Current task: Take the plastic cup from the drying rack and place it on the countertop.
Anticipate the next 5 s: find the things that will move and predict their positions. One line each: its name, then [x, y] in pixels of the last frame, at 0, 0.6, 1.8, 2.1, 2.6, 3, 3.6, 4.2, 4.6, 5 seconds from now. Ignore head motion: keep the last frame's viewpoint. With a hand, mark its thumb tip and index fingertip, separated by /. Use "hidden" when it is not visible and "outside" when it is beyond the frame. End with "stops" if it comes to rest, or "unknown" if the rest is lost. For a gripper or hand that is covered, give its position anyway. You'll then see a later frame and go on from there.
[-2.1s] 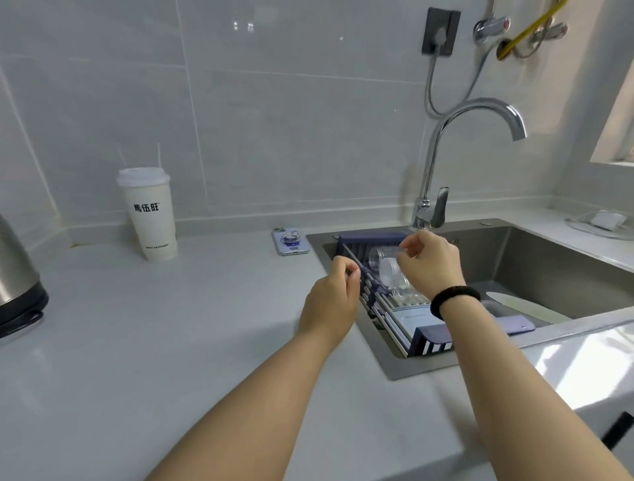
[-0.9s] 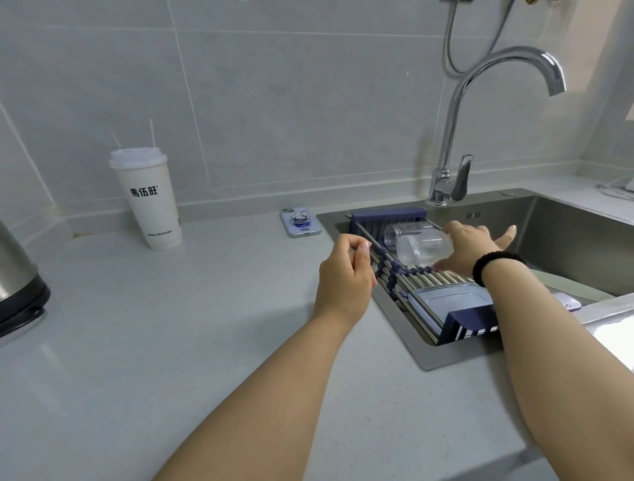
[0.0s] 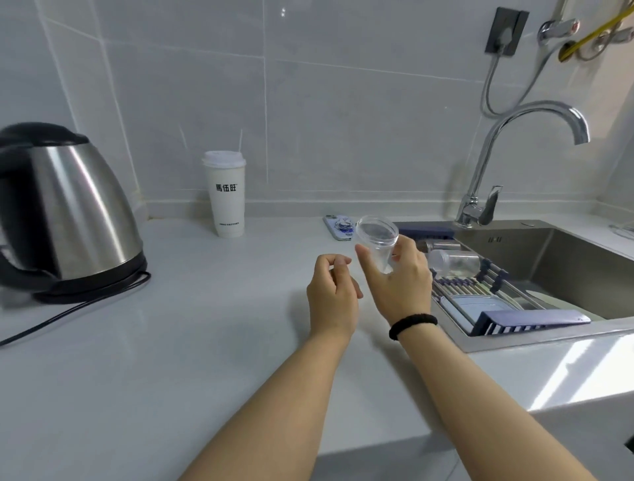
clear plastic cup: [375, 244] [253, 244] [221, 249] stops
left hand: [337, 260]/[349, 263] [197, 261]/[212, 260] [172, 251]/[186, 253] [197, 251]/[212, 254] [278, 262]/[293, 265] [358, 259]/[374, 265] [410, 242]/[417, 246] [431, 246]/[434, 236] [440, 256]/[445, 239] [434, 251]/[435, 235]
right hand: [359, 248]/[385, 248] [231, 245]/[262, 247] [220, 233]/[249, 228] [242, 237]/[265, 231] [344, 247]/[341, 243] [455, 237]/[451, 237] [466, 269]/[472, 245] [458, 275]/[450, 245] [457, 281]/[449, 249] [457, 285]/[454, 257]

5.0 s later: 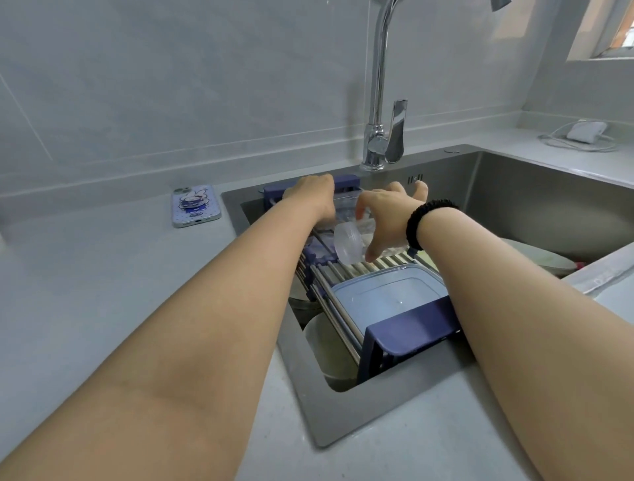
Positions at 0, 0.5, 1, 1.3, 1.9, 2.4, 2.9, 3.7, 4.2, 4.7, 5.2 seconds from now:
clear plastic cup with lid: [359, 240] [361, 242] [356, 227] [336, 223] [302, 206] [210, 228] [85, 270] outside outside outside outside
clear plastic cup: [343, 205] [345, 203] [307, 186] [264, 201] [122, 240] outside outside outside outside outside outside
left hand: [330, 213]/[330, 189] [340, 226]/[323, 205] [314, 197]/[283, 171] [270, 217]/[235, 184] [144, 255]/[92, 202] outside outside outside outside outside outside
right hand: [363, 259]/[357, 217] [360, 262]/[352, 218] [352, 245]/[352, 206] [328, 246]/[332, 200] [296, 231]/[308, 175] [200, 268]/[222, 196] [54, 320]/[104, 227] outside outside unknown

